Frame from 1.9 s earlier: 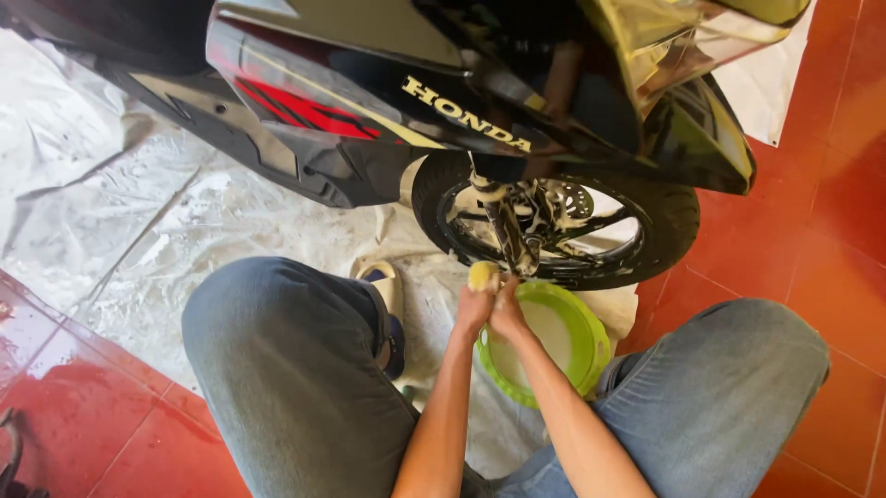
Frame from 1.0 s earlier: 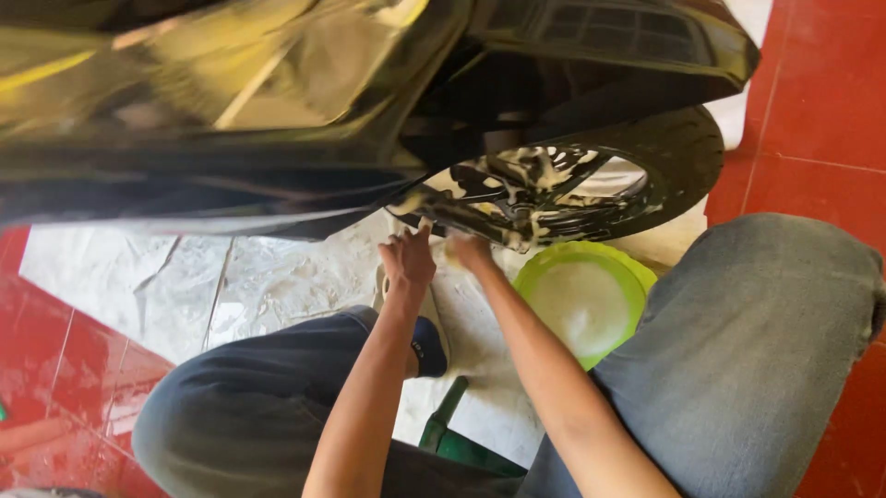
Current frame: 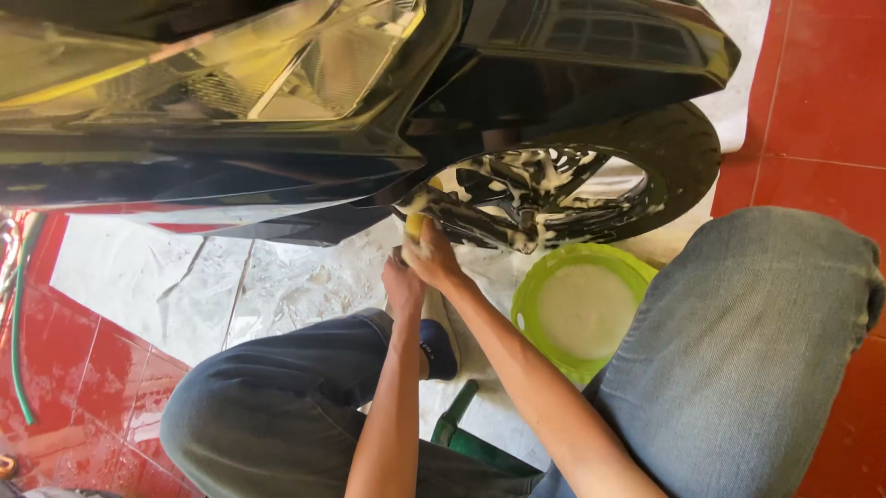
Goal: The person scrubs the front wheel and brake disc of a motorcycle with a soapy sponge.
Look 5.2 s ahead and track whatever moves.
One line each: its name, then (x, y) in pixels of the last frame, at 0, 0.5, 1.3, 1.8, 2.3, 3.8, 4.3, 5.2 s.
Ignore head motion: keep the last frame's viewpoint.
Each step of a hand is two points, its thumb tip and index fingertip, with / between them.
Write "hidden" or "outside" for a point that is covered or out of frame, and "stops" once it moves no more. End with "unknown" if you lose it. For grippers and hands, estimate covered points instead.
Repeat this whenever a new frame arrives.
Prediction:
yellow sponge: (418, 219) (429, 224) (419, 237) (416, 237) (412, 241) (527, 211) (479, 218) (503, 230)
left hand: (416, 251)/(411, 252) (445, 245)/(440, 239) (461, 271)/(455, 266) (460, 277)/(460, 270) (463, 251)/(470, 246) (410, 228)/(431, 206) (420, 230)/(437, 213) (423, 226)/(446, 209)
right hand: (399, 238)/(412, 226) (420, 255)/(421, 249) (405, 222)/(423, 223) (409, 217)/(417, 216) (394, 235)/(391, 254) (560, 172)/(549, 161) (469, 195)/(489, 181) (517, 237)/(507, 196)

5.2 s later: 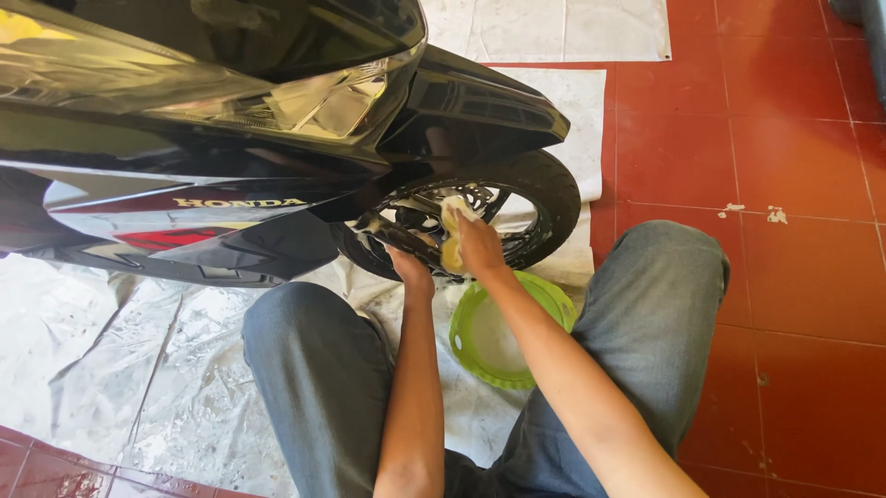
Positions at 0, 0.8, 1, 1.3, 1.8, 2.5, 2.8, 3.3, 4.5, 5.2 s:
yellow sponge: (454, 238) (469, 229) (452, 229) (436, 224) (432, 223) (431, 226) (432, 224) (432, 228) (421, 227) (415, 217)
left hand: (385, 237)/(404, 227) (380, 228)/(403, 217) (365, 223)/(385, 214) (376, 209)/(344, 197) (387, 204)/(363, 196) (385, 212)/(345, 216) (375, 205)/(359, 191) (376, 195)/(362, 178) (371, 213)/(340, 198) (399, 226)/(404, 226)
right hand: (466, 243)/(457, 210) (487, 240)/(470, 209) (473, 244)/(459, 212) (453, 235)/(443, 209) (451, 237)/(440, 208) (450, 239)/(439, 210) (448, 238)/(437, 210) (448, 240)/(439, 212) (438, 244)/(425, 211) (416, 231)/(406, 205)

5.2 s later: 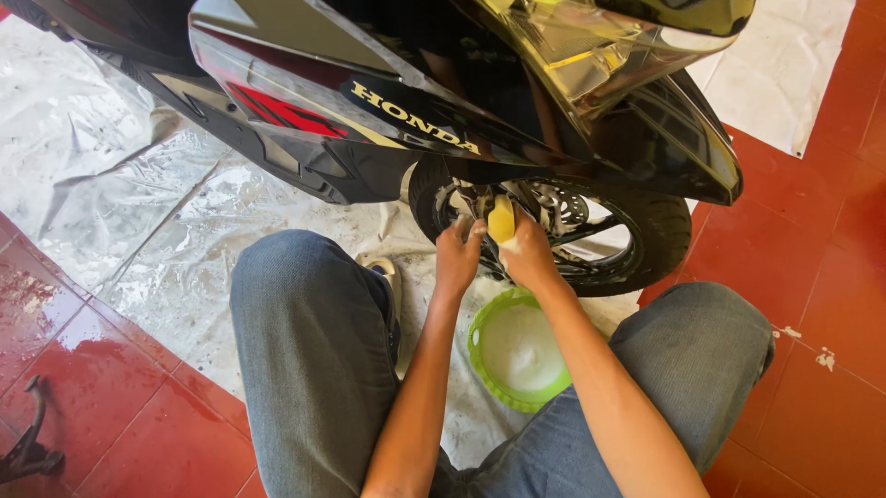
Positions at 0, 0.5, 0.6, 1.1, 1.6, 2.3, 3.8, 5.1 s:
yellow sponge: (501, 221) (504, 230) (503, 227) (507, 238) (483, 229) (500, 247) stops
left hand: (483, 222)/(483, 224) (476, 228)/(496, 235) (467, 219)/(494, 226) (456, 229)/(476, 216) (443, 232)/(465, 219) (446, 233)/(478, 218) (464, 231)/(467, 223) (476, 217)/(480, 218)
right hand: (496, 235)/(498, 206) (479, 237)/(497, 215) (474, 231)/(495, 207) (471, 236)/(490, 203) (460, 234)/(478, 211) (466, 244)/(474, 226) (479, 231)/(490, 214) (502, 212)/(504, 202)

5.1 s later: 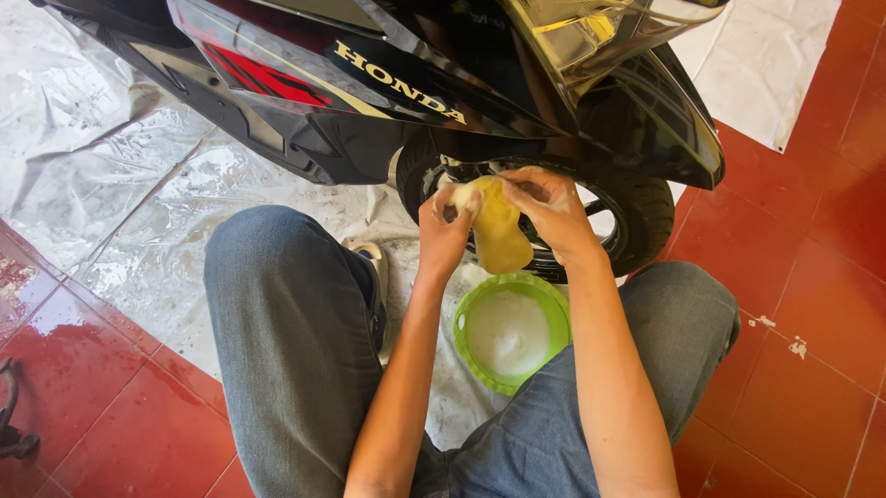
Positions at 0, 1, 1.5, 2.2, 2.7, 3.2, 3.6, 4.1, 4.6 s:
yellow sponge: (497, 224) (479, 277) (540, 279) (560, 258) (539, 243) (532, 236) (540, 241) (511, 242) (506, 261)
left hand: (474, 194)/(477, 196) (461, 287)/(468, 271) (535, 280)/(536, 276) (538, 290)/(536, 277) (522, 271)/(527, 262) (504, 286)/(514, 267) (511, 268)/(519, 251) (491, 267)/(494, 255) (495, 278)/(496, 256)
right hand: (500, 191)/(502, 181) (523, 237)/(510, 216) (553, 291)/(553, 285) (573, 295)/(570, 286) (560, 280)/(561, 268) (540, 234)/(534, 244) (532, 242)/(536, 240) (531, 245)/(527, 236) (529, 272)/(527, 260)

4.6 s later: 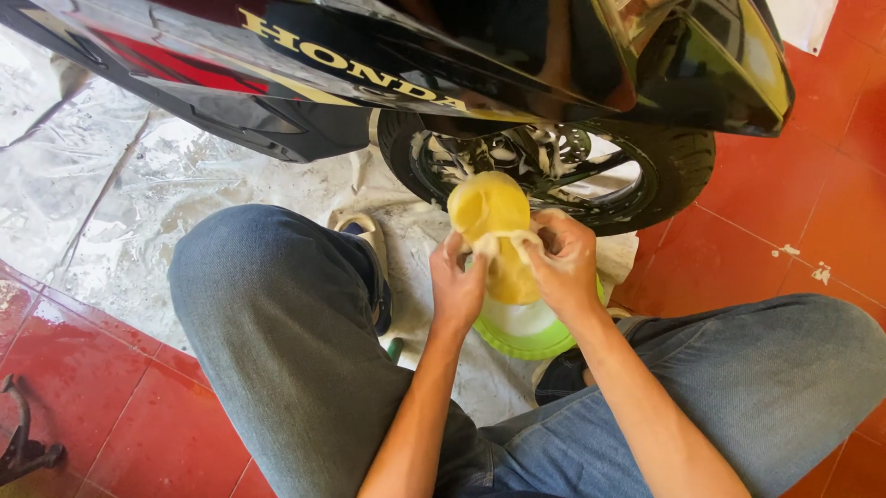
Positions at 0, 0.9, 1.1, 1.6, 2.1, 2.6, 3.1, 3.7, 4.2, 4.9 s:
yellow sponge: (497, 234) (559, 196) (533, 190) (501, 203) (496, 198) (477, 202) (483, 193) (488, 192) (468, 181) (480, 196)
left hand: (487, 254)/(485, 229) (455, 215)/(458, 197) (466, 200)/(470, 176) (440, 221)/(468, 190) (440, 224)/(457, 200) (465, 228)/(458, 205) (439, 238)/(462, 220) (437, 227)/(462, 216) (440, 229)/(452, 216) (421, 231)/(449, 224)
right hand: (523, 243)/(520, 230) (571, 208)/(582, 199) (525, 207)/(536, 201) (490, 206)/(508, 155) (461, 212)/(491, 185) (475, 224)/(490, 146) (458, 202)/(483, 158) (470, 209)/(496, 161) (444, 188)/(474, 160) (465, 217)/(496, 173)

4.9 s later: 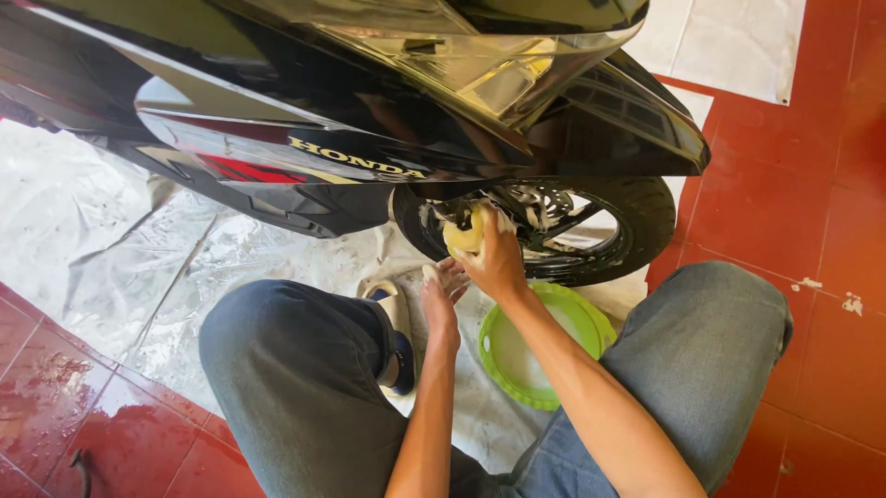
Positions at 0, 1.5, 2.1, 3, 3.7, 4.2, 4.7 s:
yellow sponge: (467, 231) (434, 211) (487, 247) (497, 274) (539, 282) (514, 251) (545, 245)
motorcycle front wheel with fork: (534, 217) (534, 217) (534, 217) (534, 217) (523, 172) (562, 140) (565, 145)
left hand: (425, 268)/(451, 260) (433, 273)/(446, 263) (429, 280)/(451, 269) (436, 209)/(425, 219) (451, 171)/(462, 180) (508, 189)/(494, 192) (509, 191)/(490, 194)
right hand: (457, 251)/(477, 211) (412, 203)/(438, 177) (470, 257)/(487, 235) (489, 298)/(493, 260) (533, 293)/(539, 269) (527, 235)/(501, 235) (533, 230)/(570, 235)

